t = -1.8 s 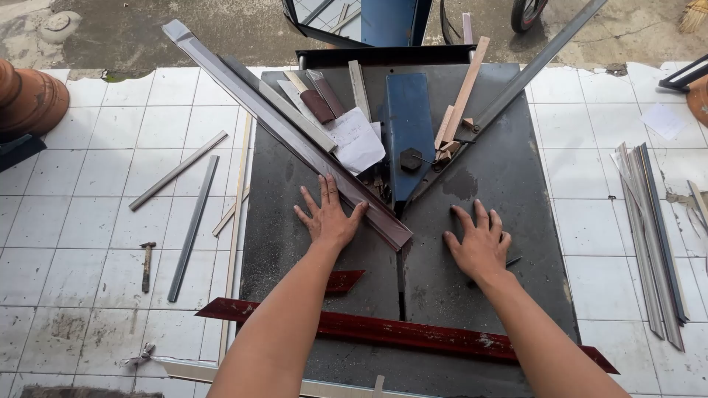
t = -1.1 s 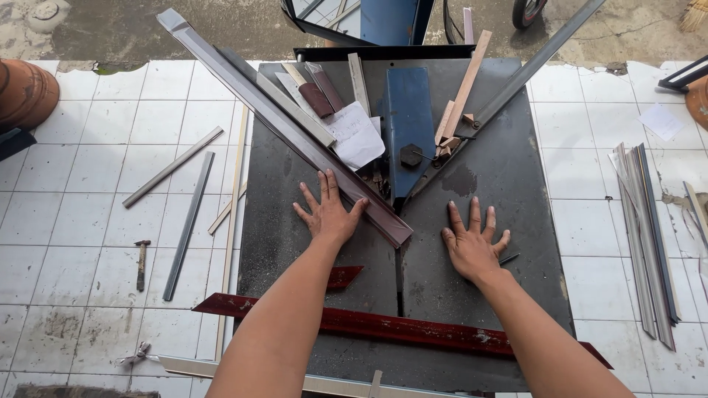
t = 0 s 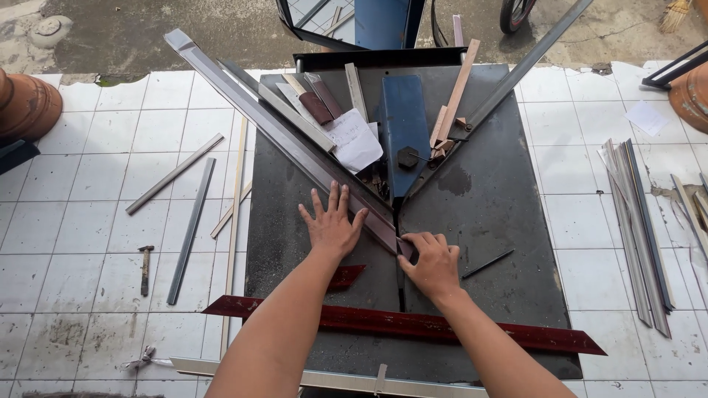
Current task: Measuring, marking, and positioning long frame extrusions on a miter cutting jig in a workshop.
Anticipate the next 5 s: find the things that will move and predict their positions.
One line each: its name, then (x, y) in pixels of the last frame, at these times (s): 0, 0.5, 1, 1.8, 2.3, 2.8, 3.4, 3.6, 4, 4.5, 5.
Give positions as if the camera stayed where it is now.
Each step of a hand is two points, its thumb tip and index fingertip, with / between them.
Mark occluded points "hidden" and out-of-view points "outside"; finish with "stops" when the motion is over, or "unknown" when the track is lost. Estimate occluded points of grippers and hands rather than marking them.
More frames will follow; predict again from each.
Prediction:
long plastic-wrapped maroon moulding: (288, 144) (274, 159) (196, 194) (327, 190) (335, 195) (344, 200) (472, 82) (561, 115) (509, 277) (410, 288) (395, 296)
black moulding with gold trim and pale underside: (337, 381) (337, 381) (337, 381) (337, 381) (337, 381) (337, 381) (337, 381) (337, 381) (337, 381) (337, 381) (426, 314)
short red mitred moulding piece: (343, 277) (343, 277) (309, 278) (552, 187) hidden hidden hidden hidden hidden hidden hidden
small wrapped moulding end offcut: (406, 248) (428, 270) (482, 233) (566, 173) hidden hidden hidden hidden hidden hidden hidden
left hand: (364, 209)/(344, 189) (341, 216)/(306, 220) (252, 262)/(232, 258) (402, 251)/(399, 264) unknown
right hand: (401, 257)/(404, 241) (433, 281)/(424, 272) (320, 300)/(314, 272) (596, 191)/(581, 191) (499, 169)/(499, 175) (521, 149)/(519, 155) (515, 196)/(500, 153) (514, 193)/(501, 176) (509, 274)/(503, 276) (355, 395)/(366, 353) (410, 342)/(406, 327)

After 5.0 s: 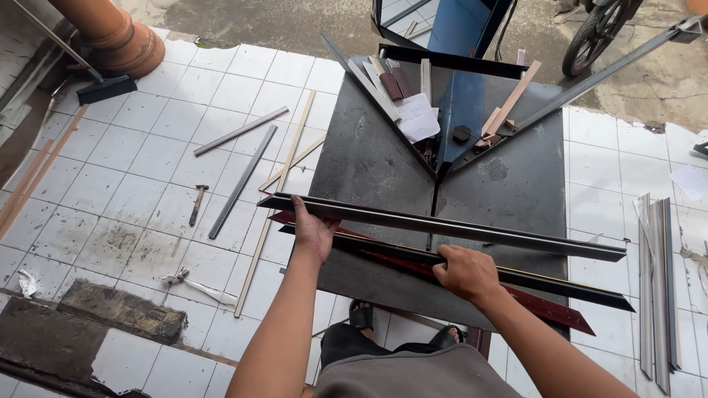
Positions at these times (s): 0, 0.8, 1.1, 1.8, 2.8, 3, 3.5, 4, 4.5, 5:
long plastic-wrapped maroon moulding: (440, 227) (437, 228) (435, 227) (428, 217) (417, 207) (412, 209) (404, 220) (397, 215) (401, 214) (402, 213)
black moulding with gold trim and pale underside: (454, 265) (461, 218) (445, 217) (424, 210) (415, 203) (414, 206) (412, 215) (408, 210) (412, 209) (414, 207)
black pencil: (501, 245) (501, 245) (501, 245) (501, 245) (441, 199) (436, 202) (424, 207) (423, 199) (427, 197) (427, 193)
left hand: (288, 194)/(320, 198) (282, 199)/(307, 191) (314, 190)/(312, 191) (314, 172)/(320, 172) (293, 173)/(299, 171) (290, 174)/(296, 173) (258, 180)/(279, 173) (260, 169)/(278, 160) (272, 166)/(285, 161) (277, 163)/(285, 160)
right hand: (443, 267)/(441, 259) (472, 219)/(489, 222) (455, 218)/(467, 219) (512, 266)/(506, 254) (434, 192)/(428, 180) (417, 203)/(417, 204) (414, 217)/(421, 219) (412, 215)/(416, 211) (419, 210)/(418, 207) (415, 206)/(414, 203)

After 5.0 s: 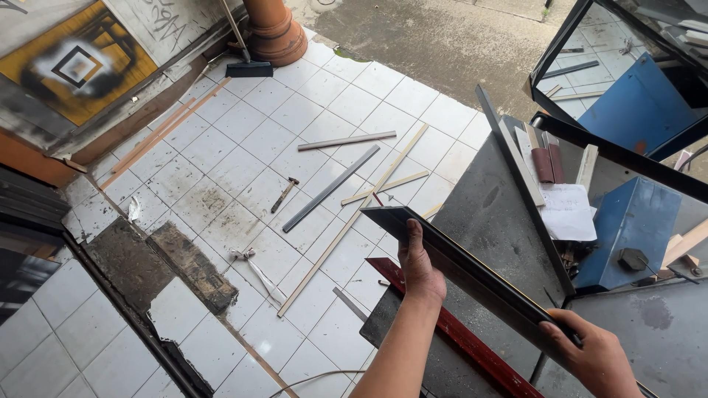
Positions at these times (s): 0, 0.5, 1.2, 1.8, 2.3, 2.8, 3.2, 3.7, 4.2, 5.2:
long plastic-wrapped maroon moulding: (537, 334) (513, 316) (489, 298) (485, 296) (485, 297) (509, 312) (533, 324) (551, 321) (526, 278) (461, 235)
black moulding with gold trim and pale underside: (531, 313) (504, 294) (460, 260) (456, 259) (458, 263) (490, 281) (521, 299) (534, 289) (509, 246) (457, 211)
black pencil: (556, 306) (404, 182) (422, 182) (421, 197) (416, 185) hidden hidden hidden hidden outside
left hand: (413, 224)/(415, 216) (417, 209)/(419, 213) (414, 228)/(417, 217) (410, 224)/(422, 212) (407, 226)/(411, 212) (404, 226)/(402, 222) (386, 207)/(386, 206) (384, 171)/(396, 184) (518, 237)/(516, 244) (480, 229)/(478, 236)
right hand: (547, 324)/(542, 317) (405, 213)/(392, 194) (420, 211)/(406, 184) (415, 215)/(401, 202) (416, 206)/(400, 196) (500, 287)/(497, 288) (584, 348)/(576, 349) (607, 356)/(605, 353) (578, 307)/(575, 301) outside

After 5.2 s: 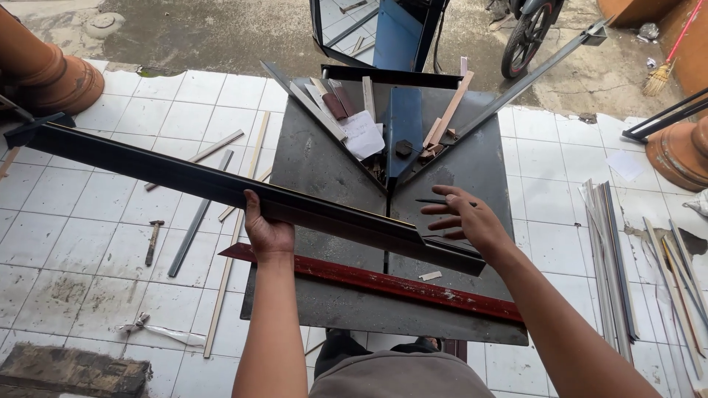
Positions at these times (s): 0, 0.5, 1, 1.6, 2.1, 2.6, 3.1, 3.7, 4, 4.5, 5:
long plastic-wrapped maroon moulding: (238, 199) (222, 198) (228, 202) (230, 199) (231, 197) (231, 197) (233, 198) (223, 206) (224, 201) (238, 193) (245, 188)
black moulding with gold trim and pale underside: (221, 181) (209, 182) (217, 186) (219, 183) (220, 180) (220, 181) (222, 181) (212, 189) (217, 184) (232, 177) (239, 174)
black pencil: (445, 201) (448, 211) (448, 214) (449, 214) (450, 214) (448, 215) (448, 215) (471, 265) (459, 280) stops
right hand: (450, 198)/(433, 189) (440, 212)/(437, 217) (439, 219)/(439, 223) (440, 218)/(441, 223) (442, 219)/(443, 223) (439, 220)/(442, 225) (440, 220)/(442, 225) (471, 269)/(479, 271) (457, 218)/(448, 222) (412, 258)/(408, 244) (418, 259)/(413, 244)

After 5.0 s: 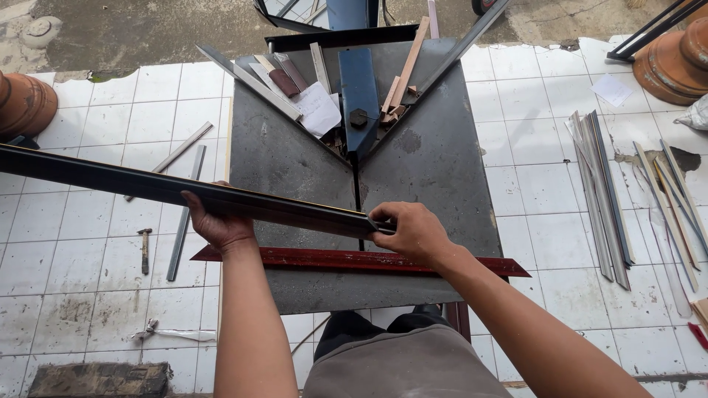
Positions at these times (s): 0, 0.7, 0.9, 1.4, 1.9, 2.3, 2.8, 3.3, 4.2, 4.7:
long plastic-wrapped maroon moulding: (168, 196) (254, 176) (270, 188) (344, 218) (347, 219) (324, 219) (271, 202) (173, 199) (289, 202) (334, 239)
black moulding with gold trim and pale underside: (157, 181) (237, 154) (255, 165) (333, 203) (339, 205) (319, 206) (251, 188) (161, 189) (269, 188) (315, 227)
left hand: (190, 186)/(201, 191) (278, 174)/(277, 174) (294, 178)/(287, 175) (179, 221)/(185, 205) (184, 229)/(182, 223) (183, 227)/(194, 209) (242, 190)/(247, 183) (174, 190)/(182, 187) (273, 189)/(280, 182) (256, 222)/(278, 219)
right hand: (375, 235)/(369, 219) (320, 199)/(321, 194) (334, 198)/(336, 196) (414, 208)/(414, 210) (431, 207)/(433, 206) (404, 206)/(406, 206) (307, 204)/(309, 205) (404, 213)/(398, 201) (351, 222)/(345, 186) (367, 242)/(365, 231)

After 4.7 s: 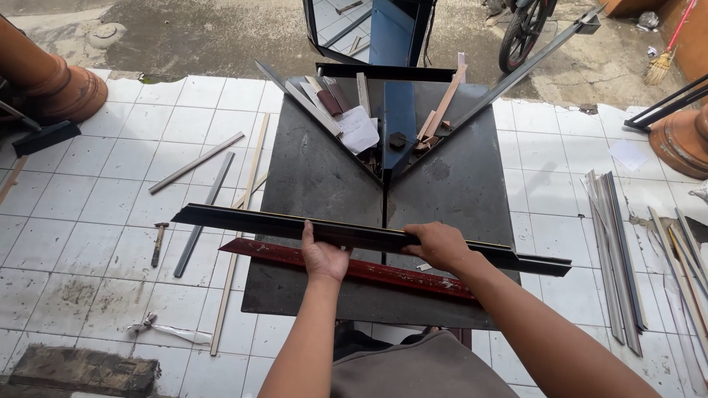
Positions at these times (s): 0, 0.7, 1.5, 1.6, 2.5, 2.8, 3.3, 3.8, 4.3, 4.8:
long plastic-wrapped maroon moulding: (374, 243) (368, 305) (314, 155) (384, 142) (465, 149) (470, 134) (469, 128) (466, 127) (465, 97) (469, 117)
black moulding with gold trim and pale underside: (352, 232) (359, 274) (362, 291) stops
maroon moulding offcut with angled tip: hidden hidden hidden hidden hidden hidden hidden hidden (377, 175) (378, 202)
left hand: (307, 215)/(323, 218) (284, 275)/(296, 281) (311, 150)/(315, 155) (379, 167)/(359, 159) (388, 232)/(387, 225) (384, 216)/(382, 209) (356, 197)/(347, 183) (354, 204)/(342, 178) (356, 169)/(344, 146) (382, 210)/(371, 196)
right hand: (405, 251)/(403, 241) (413, 291)/(404, 274) (387, 250)/(395, 252) (395, 218)/(398, 221) (436, 170)/(452, 181) (427, 175)/(445, 165) (425, 171)/(436, 159) (418, 178)/(430, 161) (416, 145)/(428, 131) (416, 171)/(429, 155)

